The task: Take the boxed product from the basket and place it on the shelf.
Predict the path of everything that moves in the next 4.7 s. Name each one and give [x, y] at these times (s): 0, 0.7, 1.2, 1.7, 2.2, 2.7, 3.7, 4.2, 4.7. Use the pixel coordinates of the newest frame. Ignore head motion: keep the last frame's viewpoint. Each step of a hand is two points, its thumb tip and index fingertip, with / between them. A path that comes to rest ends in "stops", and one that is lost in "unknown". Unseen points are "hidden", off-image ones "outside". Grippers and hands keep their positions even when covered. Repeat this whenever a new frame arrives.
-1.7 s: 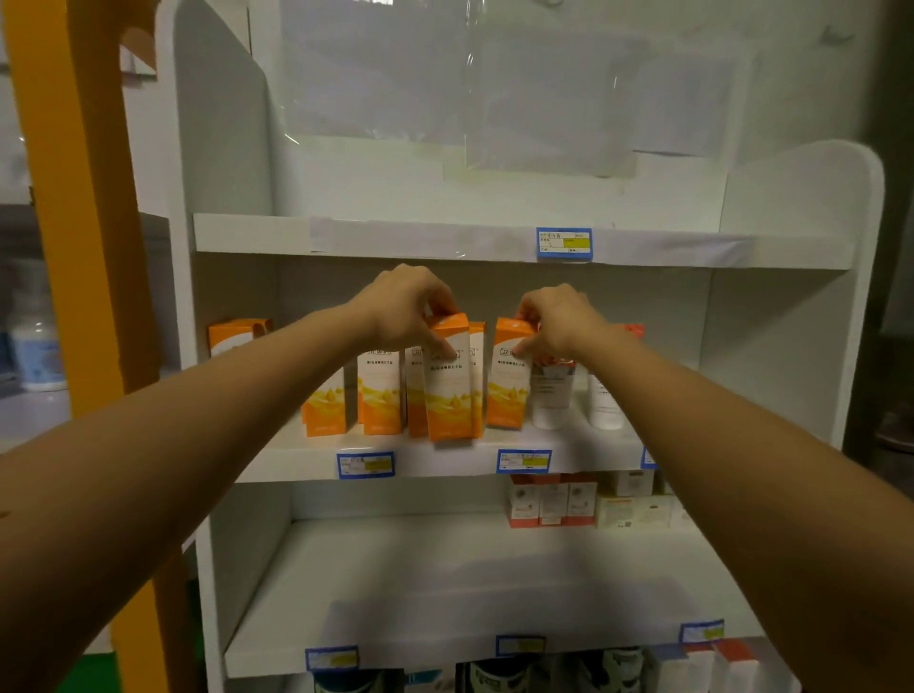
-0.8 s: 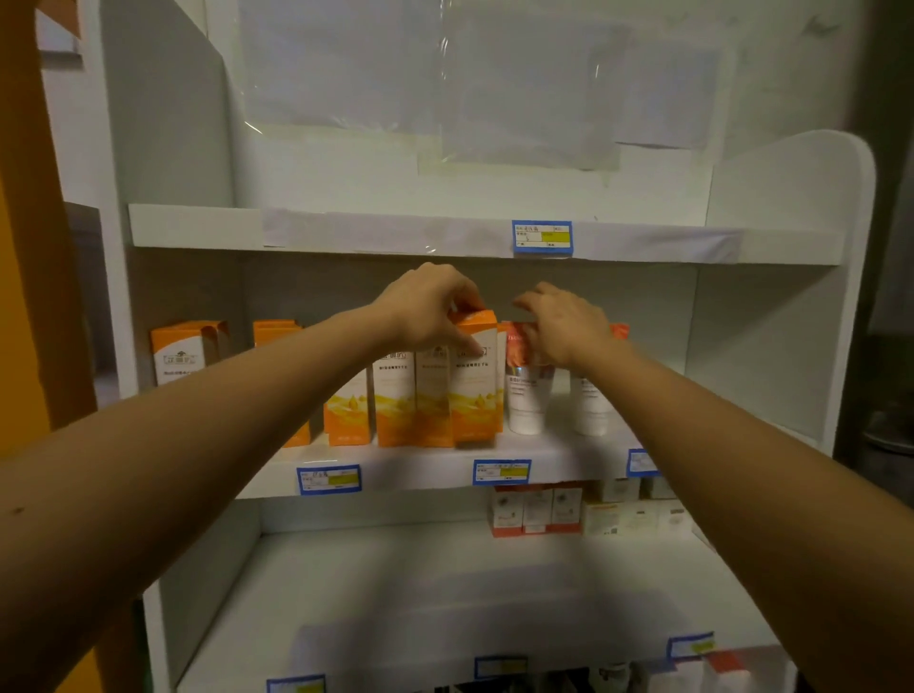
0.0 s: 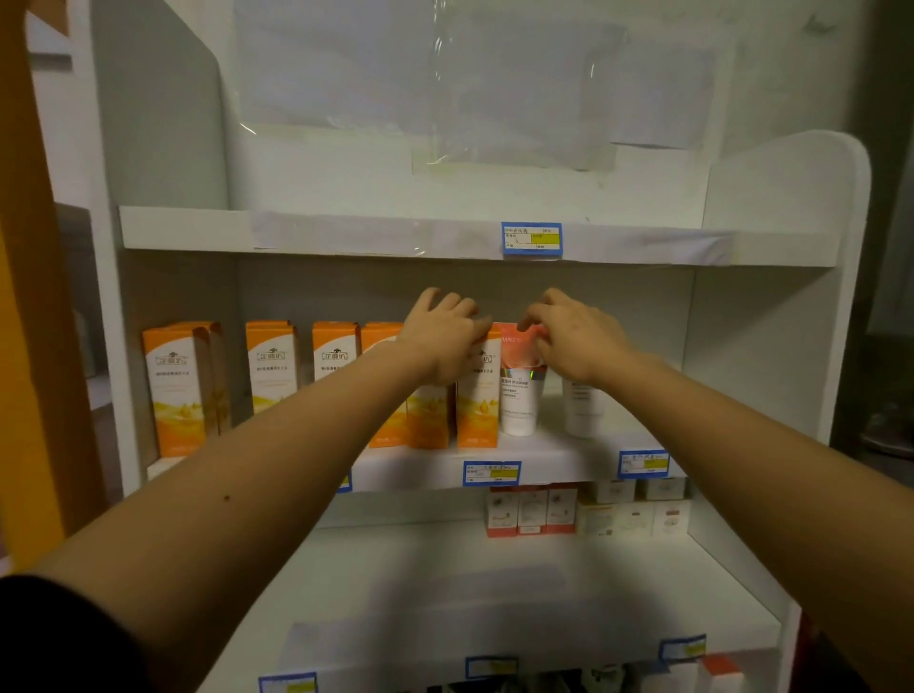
orange and white box: [273, 381] [273, 381] [271, 385] [241, 382] [225, 390] stops
orange and white box: hidden [226, 373] [226, 373] [226, 373] [226, 373] [232, 374] [259, 385] [259, 385] hidden
orange and white box: hidden [318, 379] [318, 379] [318, 379] [318, 379] [318, 379] [318, 379] [317, 380] [290, 377]
left hand: [485, 350]/[493, 312] [253, 322]/[259, 314] [264, 332]/[268, 313] [241, 329]/[244, 324] [221, 335]/[236, 324] [234, 314]/[232, 322] [279, 306]/[301, 292] [319, 332]/[328, 322] [275, 330]/[289, 318]
right hand: [522, 339]/[518, 320] [392, 309]/[380, 286] [322, 304]/[320, 290] [290, 296]/[291, 290] [275, 323]/[284, 313] [248, 326]/[262, 328] [321, 295]/[312, 290] [333, 331]/[340, 318] [333, 340]/[342, 324]

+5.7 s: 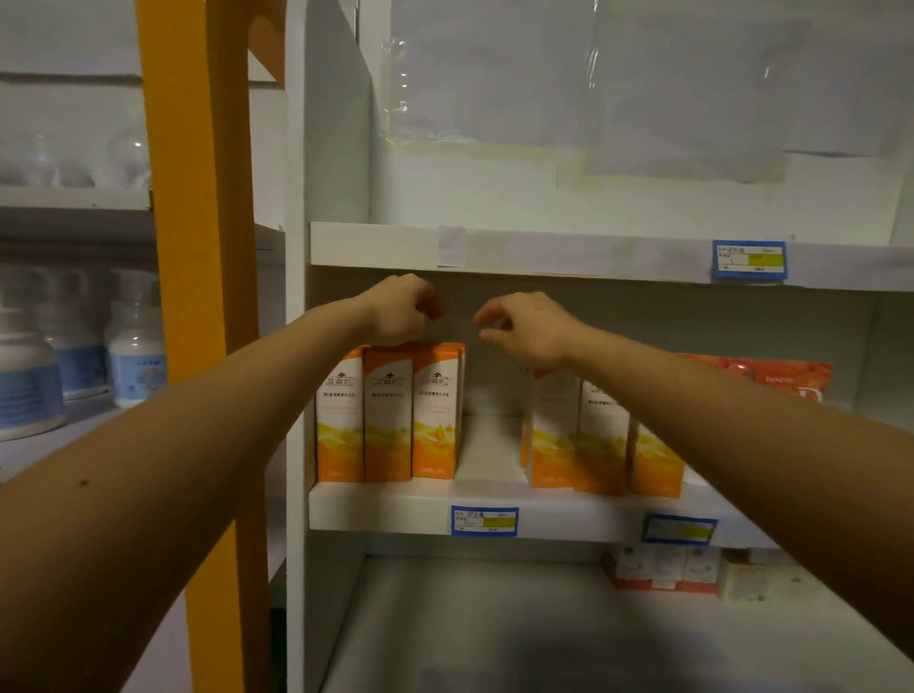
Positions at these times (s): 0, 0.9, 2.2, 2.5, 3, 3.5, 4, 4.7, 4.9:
orange and white box: [554, 423] [559, 420] [488, 410] [484, 414] [496, 420] stops
orange and white box: [527, 417] [530, 410] [509, 410] stops
orange and white box: hidden hidden hidden hidden hidden hidden [591, 354] [538, 396] [533, 406]
left hand: [416, 318]/[439, 306] [530, 362]/[539, 347] [450, 317]/[468, 307] [451, 312]/[466, 302] [568, 327]/[585, 322] [596, 349]/[605, 348] [592, 351]/[593, 342] [532, 346]/[534, 336] [526, 354]/[527, 351]
right hand: [477, 329]/[470, 320] [569, 362]/[559, 339] [486, 357]/[490, 340] [490, 355]/[494, 330] [636, 327]/[603, 311] [652, 320]/[623, 330] [627, 338]/[611, 335] [598, 378]/[592, 353] [601, 380]/[593, 350]

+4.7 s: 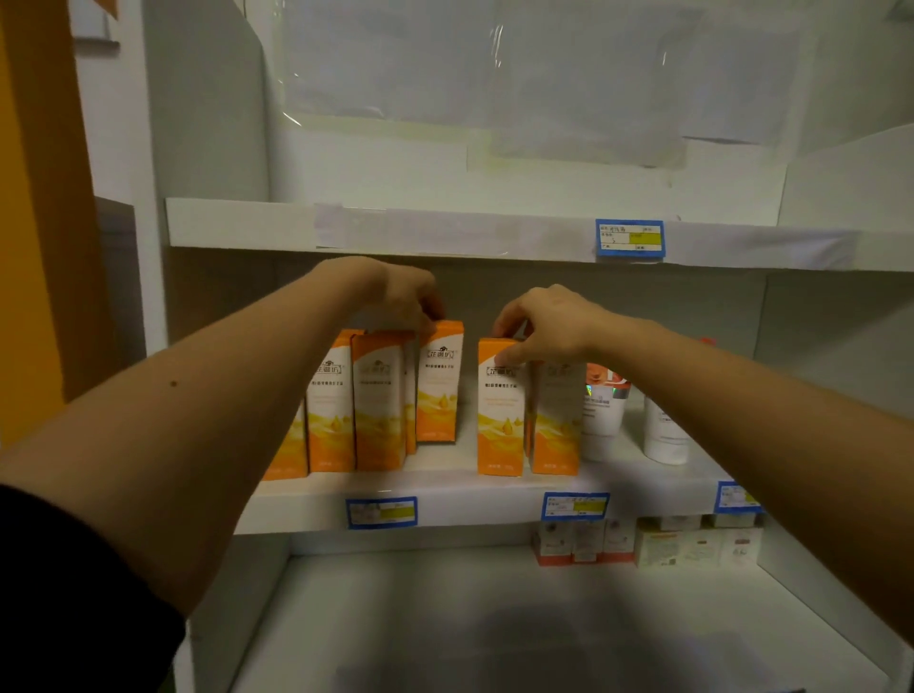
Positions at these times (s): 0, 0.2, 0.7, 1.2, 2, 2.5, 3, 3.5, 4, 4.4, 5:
orange and white box: [557, 410] [557, 410] [557, 410] [557, 410] [557, 410] [557, 410] [561, 406] [509, 395] [473, 399] [477, 407] [477, 407]
orange and white box: [531, 407] [531, 407] [531, 407] [531, 407] [538, 395] [516, 390] [481, 391] [491, 393] stops
orange and white box: [501, 407] [502, 408] [437, 397] [424, 401] stops
orange and white box: [440, 381] [435, 392] [452, 396] [452, 396] [452, 396] [452, 396] [452, 396] [452, 396] hidden hidden hidden
left hand: [431, 330]/[437, 320] [426, 339]/[432, 335] [399, 301]/[414, 287] [393, 308]/[414, 292] [540, 348]/[540, 334] [512, 340]/[511, 325] [472, 342]/[468, 330] [454, 300]/[446, 308] [447, 303]/[439, 313] [501, 309]/[494, 293] [596, 335]/[595, 306]
right hand: [490, 360]/[490, 335] [496, 362]/[491, 333] [434, 356]/[433, 327] [426, 348]/[424, 324] [591, 321]/[581, 312] [578, 331]/[573, 316] [561, 351]/[552, 331] [513, 350]/[512, 335] [473, 358]/[467, 341] [604, 319]/[584, 297] [697, 340]/[686, 315]

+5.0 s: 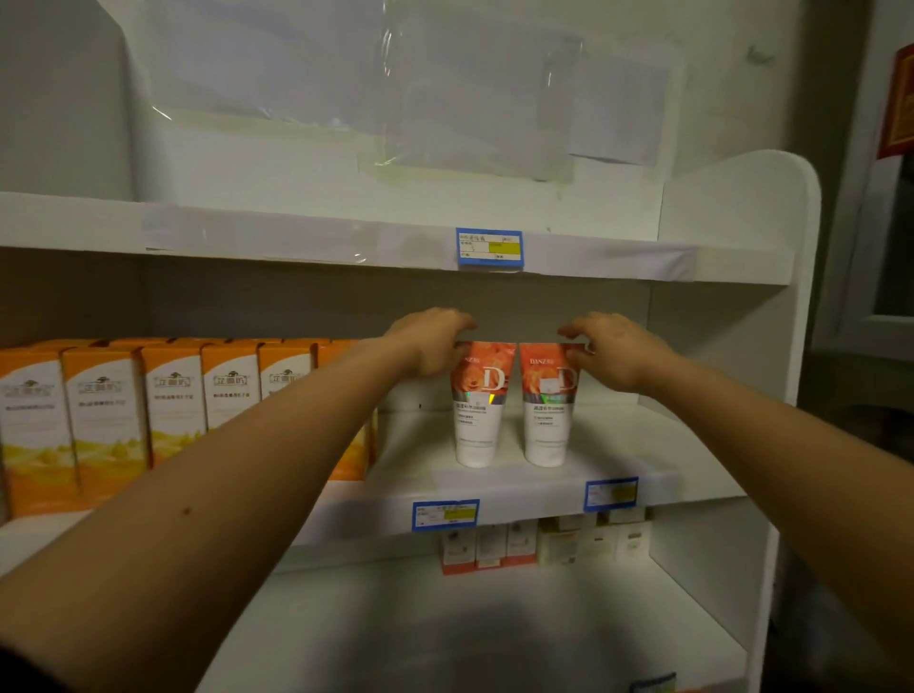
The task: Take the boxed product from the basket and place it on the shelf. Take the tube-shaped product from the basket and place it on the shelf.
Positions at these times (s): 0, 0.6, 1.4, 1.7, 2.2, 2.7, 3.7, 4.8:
coral and white tube: hidden outside outside outside outside outside [409, 419] [397, 413]
coral and white tube: hidden outside outside outside outside outside [505, 421] [451, 412]
left hand: [470, 342]/[474, 313] [443, 581]/[451, 542] outside outside outside outside [407, 352]/[406, 339] [438, 340]/[438, 318]
right hand: [563, 346]/[559, 323] [608, 598]/[596, 551] outside outside outside outside [524, 351]/[525, 346] [512, 315]/[508, 304]

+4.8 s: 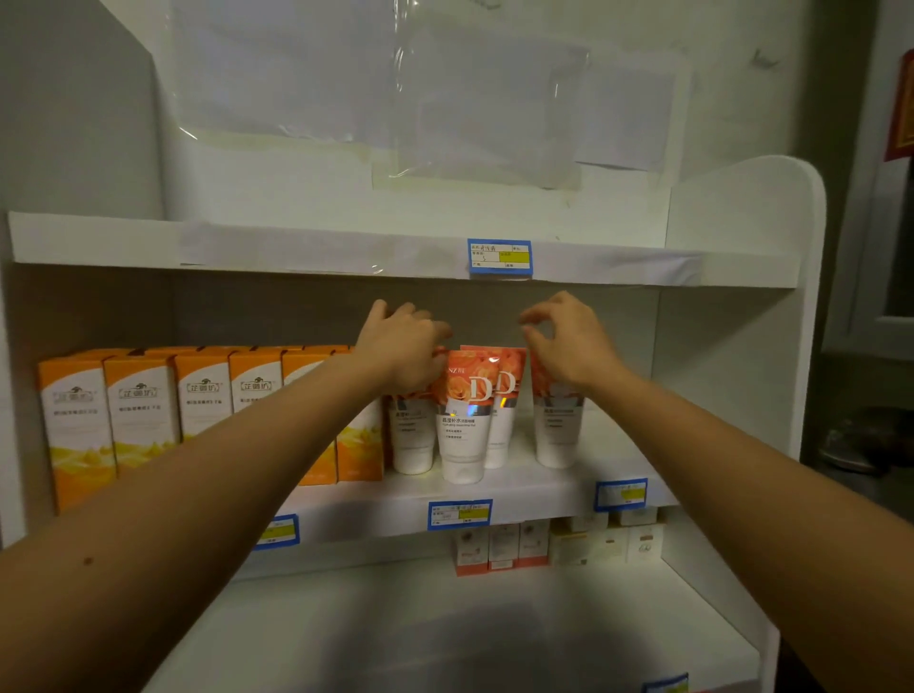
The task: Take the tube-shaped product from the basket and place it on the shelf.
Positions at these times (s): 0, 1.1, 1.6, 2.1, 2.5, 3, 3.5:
coral and white tube: [558, 407] [587, 405] stops
left hand: [451, 345]/[451, 324] [459, 350]/[460, 340] [451, 349]/[452, 339] [455, 348]/[458, 337] [463, 348]/[462, 340] [445, 330]/[454, 333] [406, 343]/[410, 349]
right hand: [522, 321]/[518, 310] [574, 349]/[559, 328] [495, 346]/[491, 338] [516, 345]/[511, 335] [536, 316]/[524, 320] [505, 322]/[495, 320] [482, 334]/[476, 327]

